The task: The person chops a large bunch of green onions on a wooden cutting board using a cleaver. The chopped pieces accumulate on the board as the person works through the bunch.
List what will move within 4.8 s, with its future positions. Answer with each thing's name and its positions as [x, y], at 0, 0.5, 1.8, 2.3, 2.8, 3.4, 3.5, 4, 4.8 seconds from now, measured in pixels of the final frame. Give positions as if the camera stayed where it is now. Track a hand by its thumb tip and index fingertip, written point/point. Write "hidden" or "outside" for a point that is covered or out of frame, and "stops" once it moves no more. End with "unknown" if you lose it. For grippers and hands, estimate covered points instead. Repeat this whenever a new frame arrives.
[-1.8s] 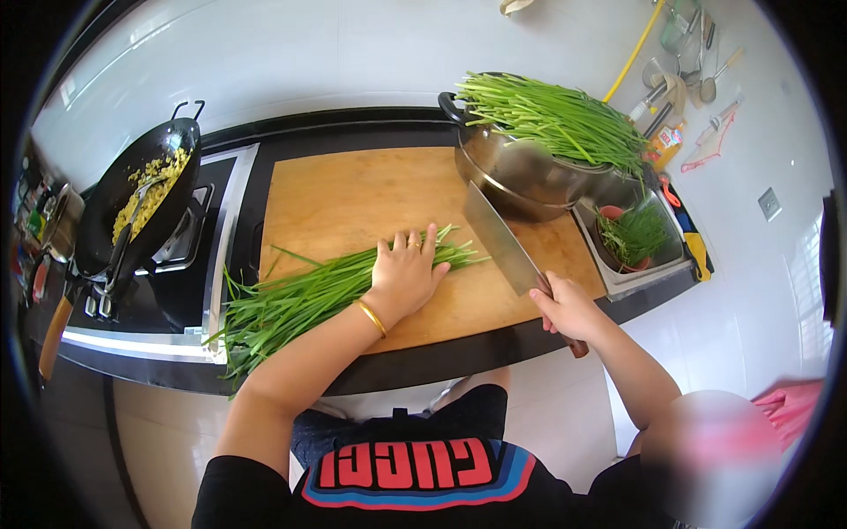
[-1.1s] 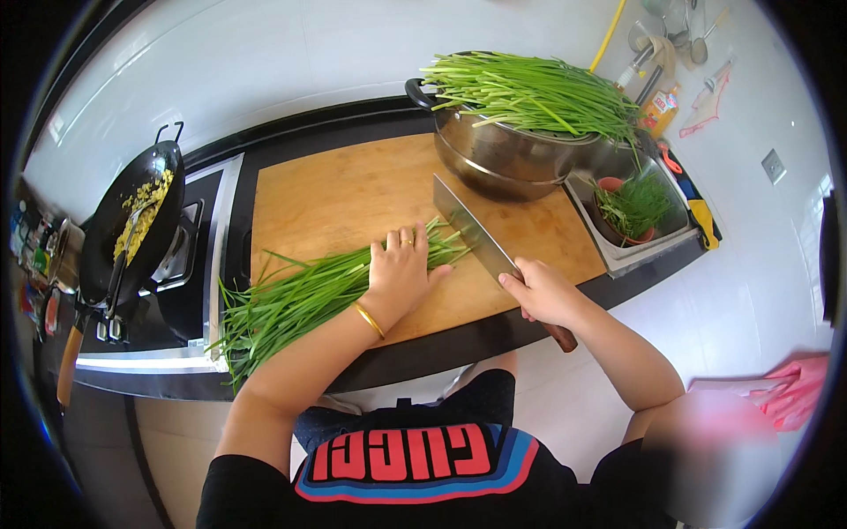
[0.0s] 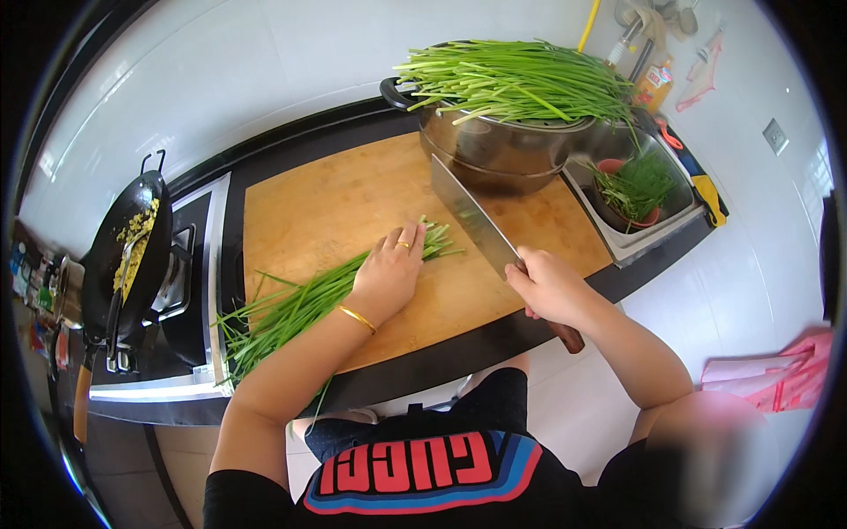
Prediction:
steel cleaver with wooden handle: [486, 234] [483, 247] [485, 244] [469, 238] [477, 241] [480, 250] [478, 249] [462, 233] [472, 248]
right hand: [508, 269]/[521, 281] [506, 277]/[520, 288] [517, 280]/[532, 289] [498, 276]/[513, 278] [502, 276]/[513, 282] [510, 282]/[522, 290] [506, 283]/[518, 288] [487, 259]/[496, 264] [503, 282]/[515, 288]

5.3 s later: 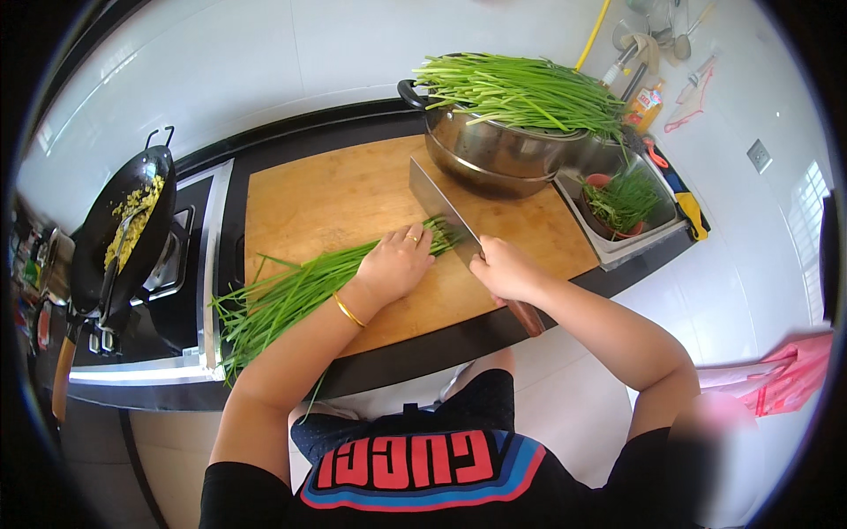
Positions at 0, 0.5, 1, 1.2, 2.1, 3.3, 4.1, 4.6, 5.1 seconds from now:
steel cleaver with wooden handle: [455, 227] [475, 237] [471, 240] [478, 235] [469, 242] [463, 228] [473, 245] [456, 239] [445, 224]
right hand: [474, 258]/[484, 263] [499, 267]/[507, 276] [498, 268]/[510, 278] [505, 264]/[517, 274] [495, 275]/[507, 283] [485, 255]/[485, 262] [502, 264]/[516, 283] [479, 267]/[492, 283] [466, 244]/[478, 261]

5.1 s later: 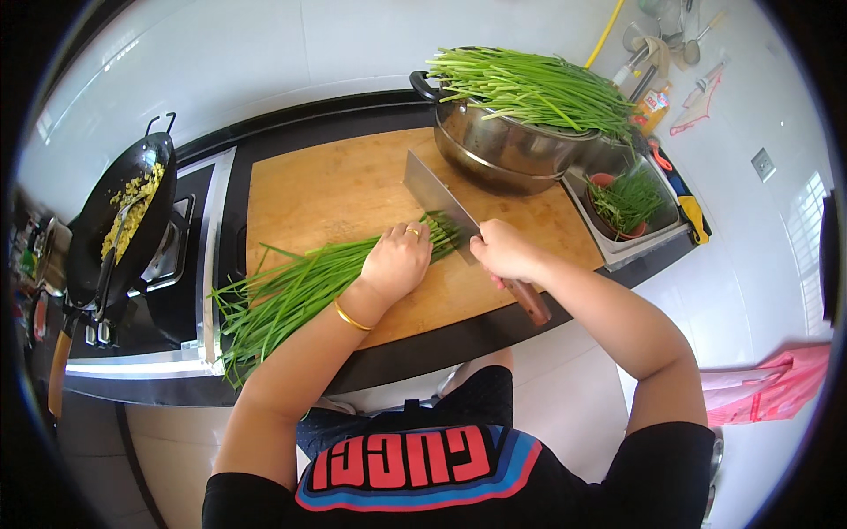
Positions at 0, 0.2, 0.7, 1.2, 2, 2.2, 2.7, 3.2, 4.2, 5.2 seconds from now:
steel cleaver with wooden handle: [453, 220] [471, 201] [479, 238] [473, 242] [457, 216] [481, 210] [470, 231] [442, 244] [458, 240] [463, 255]
bunch of green onions: [322, 275] [320, 275] [321, 276] [319, 276] [318, 277] [319, 275] [319, 275] [322, 283] [323, 293] [320, 293]
left hand: [425, 246]/[422, 230] [422, 245]/[420, 230] [425, 246]/[419, 235] [424, 248]/[421, 232] [423, 247]/[420, 233] [423, 247]/[421, 232] [423, 247]/[421, 231] [429, 260]/[421, 236] [435, 285]/[423, 238] [416, 278]/[412, 243]
right hand: [473, 240]/[484, 258] [492, 229]/[502, 245] [504, 261]/[518, 281] [496, 268]/[509, 286] [480, 235]/[490, 256] [503, 238]/[513, 256] [493, 252]/[506, 273] [478, 289]/[485, 289] [485, 268]/[490, 276] [489, 290]/[493, 295]

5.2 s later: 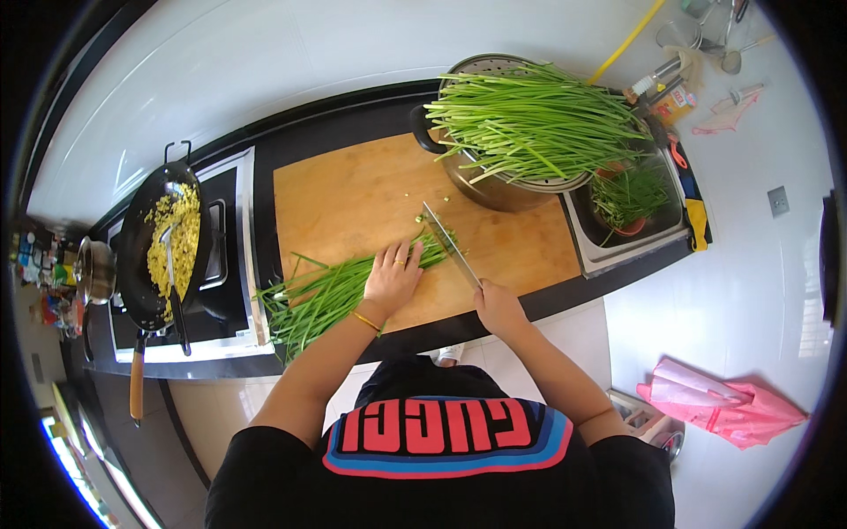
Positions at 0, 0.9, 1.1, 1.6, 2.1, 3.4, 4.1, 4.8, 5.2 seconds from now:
steel cleaver with wooden handle: [459, 257] [457, 262] [457, 261] [461, 262] [465, 264] [458, 240] [462, 265] [448, 238] [460, 260]
left hand: [420, 272]/[418, 244] [422, 282]/[425, 252] stops
right hand: [476, 289]/[480, 291] [478, 297]/[483, 303] [477, 298]/[483, 303] [480, 298]/[486, 304] [485, 298]/[492, 304] [470, 274]/[477, 287] [478, 295]/[486, 302] [460, 269]/[470, 278] [477, 292]/[484, 300]

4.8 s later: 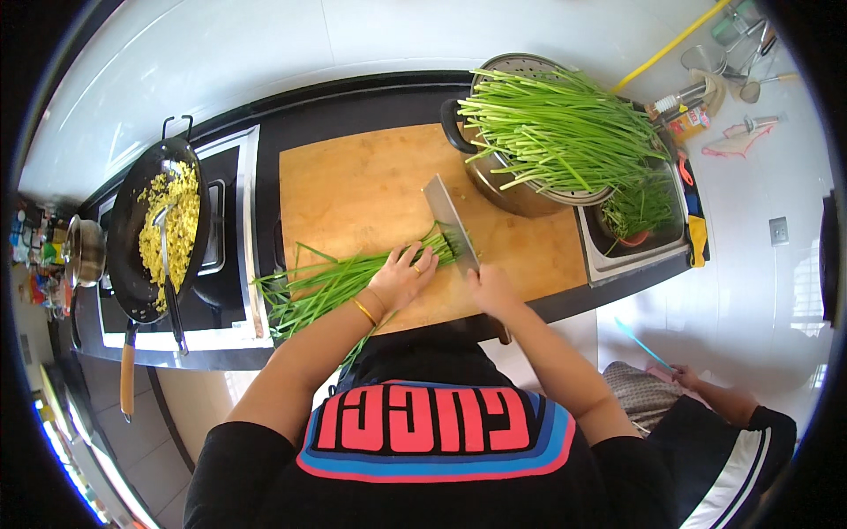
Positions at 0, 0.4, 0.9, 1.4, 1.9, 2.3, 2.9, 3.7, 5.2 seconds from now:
steel cleaver with wooden handle: [459, 238] [471, 263] [463, 261] [440, 243] [478, 248] [501, 252] [510, 250] [523, 257] [510, 256]
right hand: [468, 271]/[477, 281] [486, 296]/[491, 305] [477, 298]/[482, 304] [451, 283]/[457, 289] [488, 287]/[492, 281] [508, 290]/[525, 267] [521, 288]/[534, 263] [540, 152]/[540, 152] [525, 300]/[532, 276]

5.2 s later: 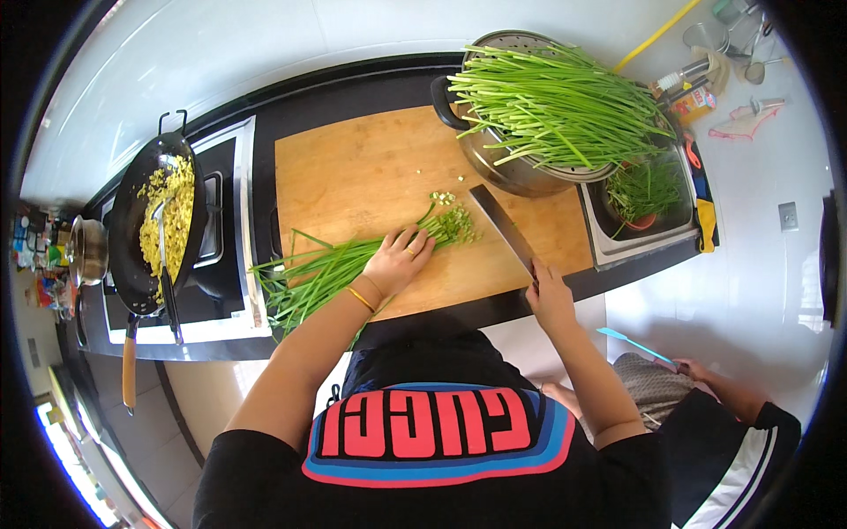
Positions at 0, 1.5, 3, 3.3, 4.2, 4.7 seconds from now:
steel cleaver with wooden handle: [512, 239] [434, 236] [465, 253] [450, 251] [437, 217] [444, 222]
right hand: [528, 285]/[535, 259] [449, 276]/[457, 269] [478, 290]/[485, 293] [471, 289]/[476, 285] [451, 258]/[456, 256] [461, 263]/[464, 263]

